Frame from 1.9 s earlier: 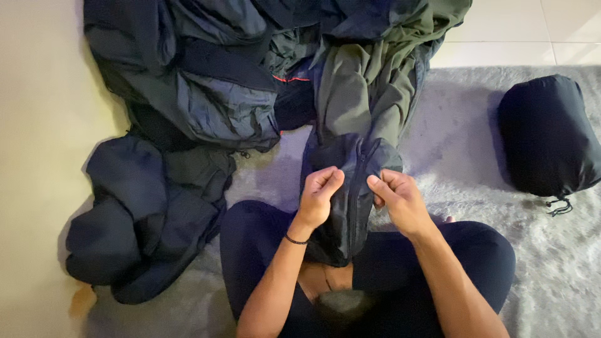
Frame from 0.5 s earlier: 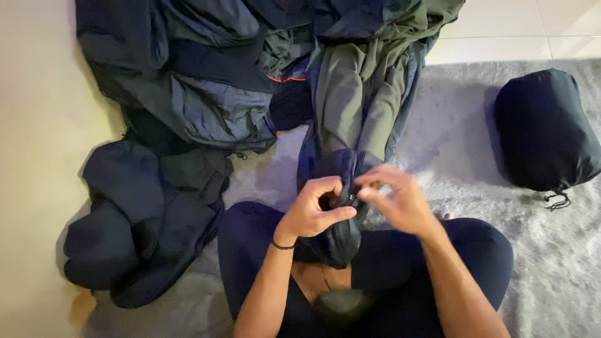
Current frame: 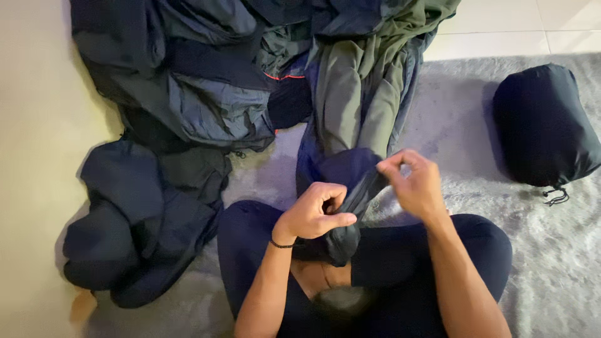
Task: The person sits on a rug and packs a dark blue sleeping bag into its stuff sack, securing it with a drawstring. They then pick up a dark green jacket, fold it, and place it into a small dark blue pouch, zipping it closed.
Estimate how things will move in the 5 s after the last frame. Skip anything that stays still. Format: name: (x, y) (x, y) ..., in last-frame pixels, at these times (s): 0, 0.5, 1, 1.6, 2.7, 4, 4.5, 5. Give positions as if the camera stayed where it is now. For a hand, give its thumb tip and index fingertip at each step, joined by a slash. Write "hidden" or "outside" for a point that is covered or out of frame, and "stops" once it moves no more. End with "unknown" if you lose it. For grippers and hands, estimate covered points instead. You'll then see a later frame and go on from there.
left hand: (359, 220)/(328, 218) (352, 190)/(343, 195) (344, 182)/(331, 190) (348, 180)/(337, 201) (343, 180)/(339, 199) (363, 190)/(346, 206) (367, 198)/(358, 211) (374, 224)/(354, 240)
right hand: (378, 170)/(386, 173) (370, 178)/(374, 192) (365, 187)/(372, 204) (365, 182)/(372, 201) (366, 187)/(368, 192) (361, 192)/(366, 179) (367, 184)/(369, 184) (395, 157)/(396, 163)

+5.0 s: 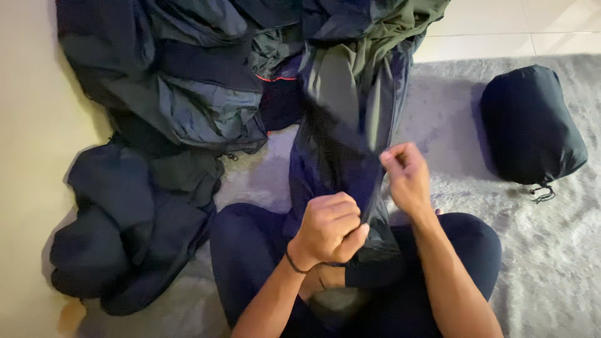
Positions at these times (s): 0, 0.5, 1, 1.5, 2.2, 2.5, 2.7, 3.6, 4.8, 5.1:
dark navy jacket with olive green lining: (351, 130) (352, 129) (349, 130) (349, 129) (352, 127) (352, 129) (351, 129) (351, 128) (361, 124) (362, 123)
left hand: (368, 225)/(348, 241) (372, 198)/(365, 214) (353, 185)/(347, 204) (340, 181)/(338, 197) (350, 210)/(351, 214) (341, 177)/(341, 189) (337, 178)/(337, 185) (349, 185)/(341, 195) (274, 178)/(269, 176) (286, 182)/(277, 181)
right hand: (387, 158)/(388, 163) (407, 148)/(409, 154) (362, 182)/(369, 199) (353, 212)/(365, 216) (355, 180)/(364, 197) (343, 207)/(369, 214) (357, 207)/(381, 213) (358, 177)/(359, 184) (439, 143)/(432, 151) (446, 144)/(438, 151)

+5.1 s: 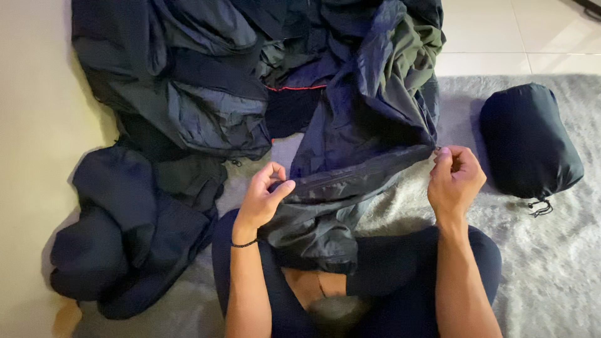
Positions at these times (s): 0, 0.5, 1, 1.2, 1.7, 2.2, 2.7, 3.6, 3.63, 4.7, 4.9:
left hand: (291, 187)/(282, 185) (285, 193)/(278, 178) (362, 213)/(356, 198) (360, 214)/(345, 214) (273, 196)/(257, 204) (233, 184)/(223, 186) (364, 221)/(354, 186) (342, 190)/(339, 204) (342, 190)/(338, 203) (346, 201)/(343, 206) (326, 186)/(322, 187)
right hand: (447, 154)/(439, 161) (435, 158)/(425, 163) (400, 165)/(392, 171) (412, 161)/(407, 167) (464, 148)/(459, 153) (495, 154)/(483, 160) (484, 171)/(473, 168) (356, 192)/(368, 210) (355, 192)/(368, 210) (350, 191)/(351, 204) (358, 186)/(365, 204)

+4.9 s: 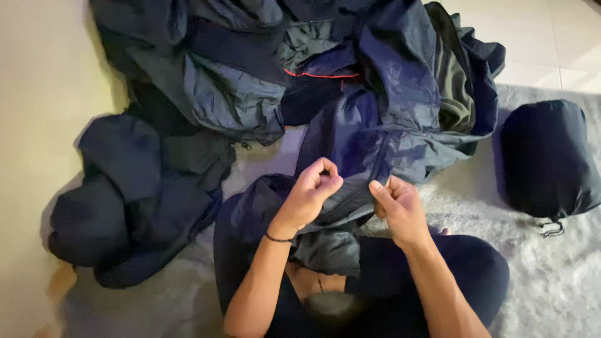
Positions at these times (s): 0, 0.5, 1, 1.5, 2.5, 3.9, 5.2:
dark navy jacket with olive green lining: (385, 131) (367, 132) (372, 131) (375, 127) (379, 129) (387, 134) (384, 139)
left hand: (341, 182)/(337, 182) (357, 189)/(341, 203) (347, 183)/(338, 189) (349, 177)/(345, 198) (327, 164)/(323, 187) (341, 195)/(316, 209) (354, 198)/(348, 209)
right hand: (373, 185)/(378, 205) (364, 190)/(364, 219) (353, 200)/(361, 220) (359, 186)/(359, 220) (357, 203)/(363, 228) (385, 181)/(388, 184) (363, 218)/(366, 222)

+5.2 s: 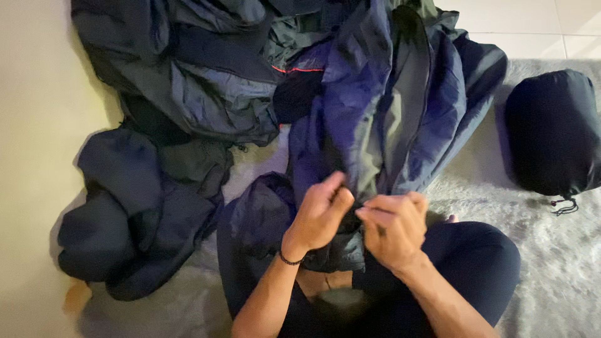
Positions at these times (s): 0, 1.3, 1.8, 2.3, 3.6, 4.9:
left hand: (350, 194)/(346, 206) (354, 205)/(350, 215) (349, 199)/(361, 190) (354, 196)/(344, 203) (332, 205)/(336, 199) (322, 180)/(329, 170)
right hand: (359, 216)/(363, 219) (359, 203)/(362, 209) (366, 206)/(374, 203) (363, 202)/(372, 202) (395, 180)/(395, 179) (377, 203)/(397, 216)

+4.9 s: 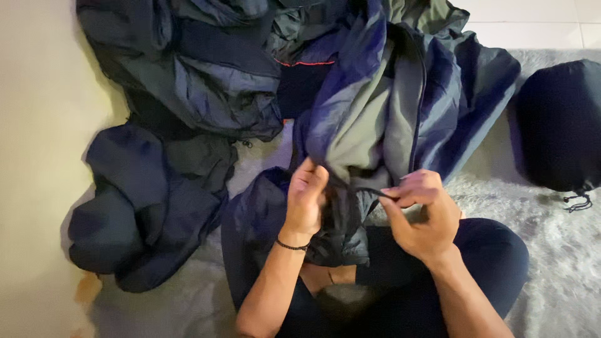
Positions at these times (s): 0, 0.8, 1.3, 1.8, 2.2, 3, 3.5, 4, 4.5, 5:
left hand: (325, 175)/(332, 165) (366, 215)/(372, 201) (347, 210)/(356, 195) (324, 207)/(328, 198) (320, 189)/(326, 176) (336, 180)/(328, 171) (348, 200)/(344, 186) (336, 173)/(338, 181) (338, 176)/(339, 184) (361, 205)/(359, 208)
right hand: (379, 198)/(400, 210) (375, 193)/(378, 192) (461, 145)/(452, 151) (449, 150)/(442, 155) (439, 152)/(439, 155) (361, 195)/(367, 210) (358, 184)/(360, 208) (347, 204)/(352, 231) (389, 183)/(391, 196) (371, 180)/(372, 161)

